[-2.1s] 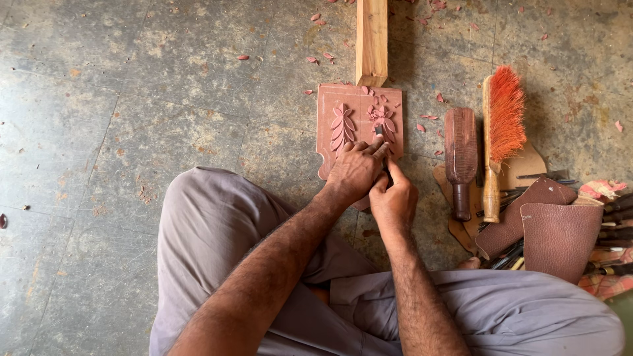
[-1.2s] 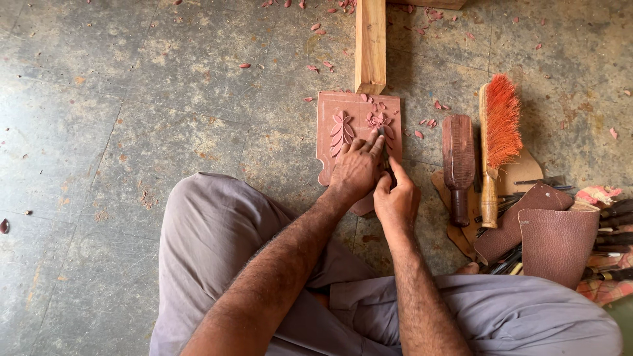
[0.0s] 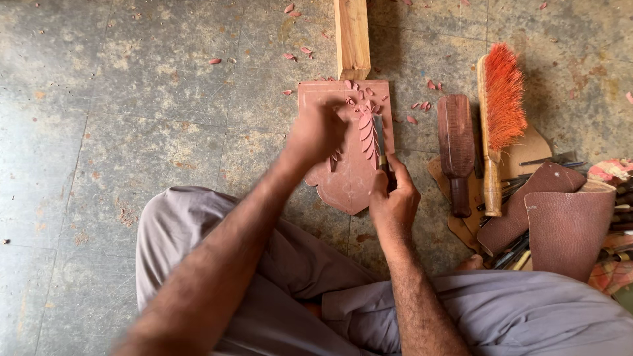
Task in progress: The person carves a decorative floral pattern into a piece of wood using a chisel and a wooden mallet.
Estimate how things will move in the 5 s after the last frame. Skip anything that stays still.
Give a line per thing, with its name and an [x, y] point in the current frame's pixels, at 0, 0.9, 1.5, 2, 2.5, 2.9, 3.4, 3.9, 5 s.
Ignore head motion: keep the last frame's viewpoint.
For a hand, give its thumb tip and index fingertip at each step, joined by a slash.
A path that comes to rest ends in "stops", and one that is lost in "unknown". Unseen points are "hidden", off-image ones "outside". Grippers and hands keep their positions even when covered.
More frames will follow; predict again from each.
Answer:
left hand: [344, 125]/[342, 109] [365, 177]/[377, 131] [369, 155]/[367, 149] [373, 149]/[372, 162] [373, 144]/[370, 155] [375, 143]/[377, 158] [375, 140]/[378, 156] [375, 137]/[380, 153] [361, 141]/[365, 116]

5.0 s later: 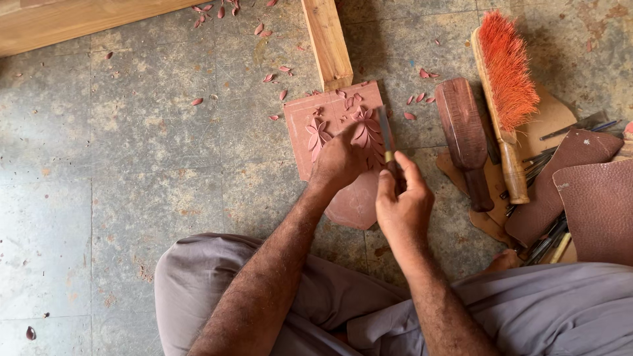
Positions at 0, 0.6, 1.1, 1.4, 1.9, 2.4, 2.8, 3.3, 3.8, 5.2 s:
wood-handled carving chisel: [390, 157] [376, 163] [376, 163] [376, 158] [387, 152] [375, 163] [376, 161] [375, 165] [375, 159] [383, 163]
left hand: [359, 148]/[357, 120] [372, 146]/[371, 160] [372, 144]/[371, 156] [373, 142]/[373, 153] [359, 144]/[363, 128] [373, 148]/[371, 166] [376, 146]/[372, 160] [375, 149]/[374, 165] [375, 142]/[375, 159] [363, 153]/[364, 122]
right hand: [386, 178]/[396, 158] [375, 185]/[382, 160] [374, 181]/[382, 157] [374, 178]/[381, 157] [385, 169]/[393, 148] [377, 185]/[381, 164] [378, 181]/[380, 161] [378, 186]/[381, 167] [377, 177]/[376, 154] [384, 179]/[388, 158]

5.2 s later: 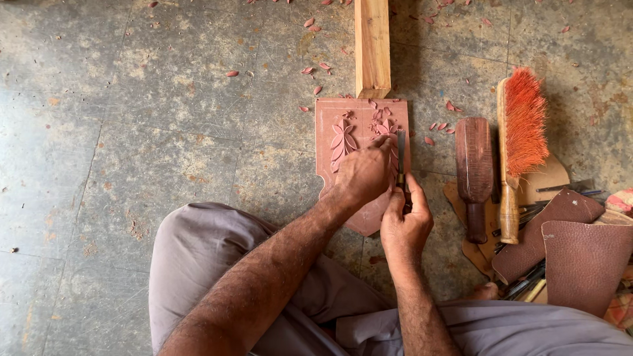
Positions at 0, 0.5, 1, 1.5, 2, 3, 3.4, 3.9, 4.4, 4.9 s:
wood-handled carving chisel: [402, 177] [387, 181] [388, 179] [388, 178] [389, 173] [386, 172] [392, 180] [385, 175] [387, 177] [385, 181]
left hand: [381, 164]/[388, 136] [384, 170]/[376, 185] [385, 175]/[380, 177] [386, 167]/[378, 171] [390, 160]/[383, 170] [384, 156]/[380, 165] [375, 158]/[376, 129] [385, 161]/[377, 175] [383, 156]/[379, 163] [382, 162]/[371, 175]
right hand: [399, 192]/[407, 174] [385, 200]/[390, 181] [388, 199]/[390, 179] [387, 195]/[388, 176] [390, 189]/[392, 169] [389, 185]/[398, 167] [387, 191]/[398, 173] [386, 195]/[395, 177] [387, 192]/[393, 176] [384, 200]/[391, 182]

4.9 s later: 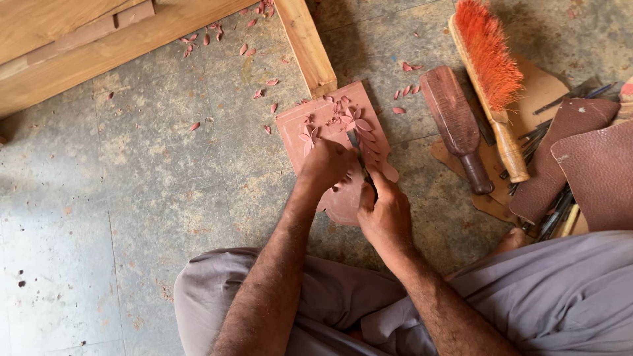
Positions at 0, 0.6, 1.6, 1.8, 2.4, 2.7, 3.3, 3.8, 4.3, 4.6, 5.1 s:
wood-handled carving chisel: [363, 166] [361, 168] [358, 160] [359, 163] [360, 159] [362, 161] [374, 159] [367, 166] [368, 158] [366, 168] [368, 166]
left hand: [353, 150]/[350, 165] [359, 154]/[358, 172] [355, 145]/[353, 159] [355, 147]/[353, 161] [354, 146]/[354, 158] [356, 144]/[356, 157] [351, 152]/[345, 136] [368, 153]/[365, 172] [368, 161]/[362, 162] [368, 155]/[368, 176] [367, 154]/[369, 168]
right hand: [366, 187]/[367, 166] [364, 183]/[362, 166] [362, 177]/[366, 153] [364, 184]/[368, 162] [364, 177]/[365, 156] [365, 177]/[369, 155] [375, 169]/[379, 149] [369, 184]/[366, 165] [369, 176]/[366, 158] [370, 186]/[369, 168] [372, 184]/[367, 170]

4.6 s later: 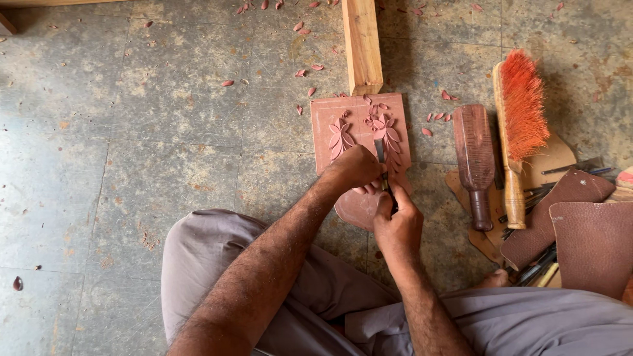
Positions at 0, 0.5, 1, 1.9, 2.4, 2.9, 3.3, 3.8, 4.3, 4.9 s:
wood-handled carving chisel: [384, 177] [386, 175] [386, 177] [388, 174] [390, 175] [388, 168] [398, 169] [406, 166] [397, 113] [377, 60]
left hand: [387, 166]/[380, 185] [387, 164]/[383, 178] [387, 170]/[379, 184] [386, 162]/[379, 179] [388, 164]/[380, 180] [387, 159]/[382, 174] [379, 154]/[380, 156] [380, 158]/[384, 132] [376, 113]/[386, 113] [373, 107]/[377, 89]
right hand: [386, 194]/[388, 177] [389, 193]/[387, 178] [387, 193]/[389, 174] [389, 190]/[394, 171] [390, 191]/[397, 176] [389, 185]/[389, 168] [399, 174]/[406, 158] [401, 175]/[411, 160] [412, 112]/[414, 105] [371, 15]/[379, 12]

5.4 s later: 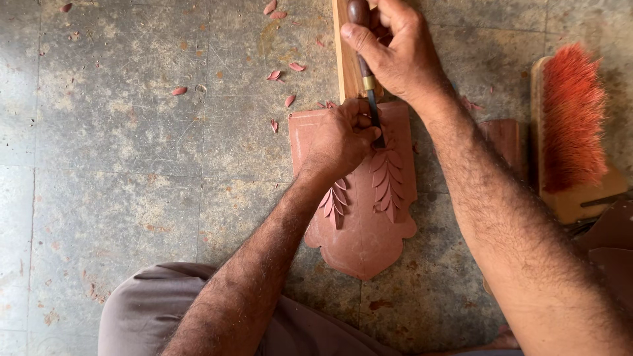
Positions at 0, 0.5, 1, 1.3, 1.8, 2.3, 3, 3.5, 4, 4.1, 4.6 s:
wood-handled carving chisel: [368, 82] [368, 92] [372, 95] [372, 106] [473, 162] [438, 188] [394, 192] [391, 196] [390, 190] [392, 188] [436, 166]
left hand: [377, 131]/[379, 115] [379, 138]/[380, 126] [378, 142]/[376, 130] [379, 147]/[379, 132] [376, 161]/[385, 151] [384, 164]/[387, 156] [387, 179]/[382, 188] [391, 177]/[386, 186] [390, 170]/[386, 180] [392, 167]/[386, 179] [397, 159]/[400, 145]
right hand: [350, 34]/[352, 6] [343, 36]/[349, 23] [350, 43]/[358, 16] [343, 69]/[347, 40] [519, 126]/[539, 112] [467, 231]/[471, 190] [409, 233]/[411, 200] [387, 233]/[394, 206] [383, 224]/[395, 195] [384, 222]/[387, 197] [432, 199]/[447, 167]

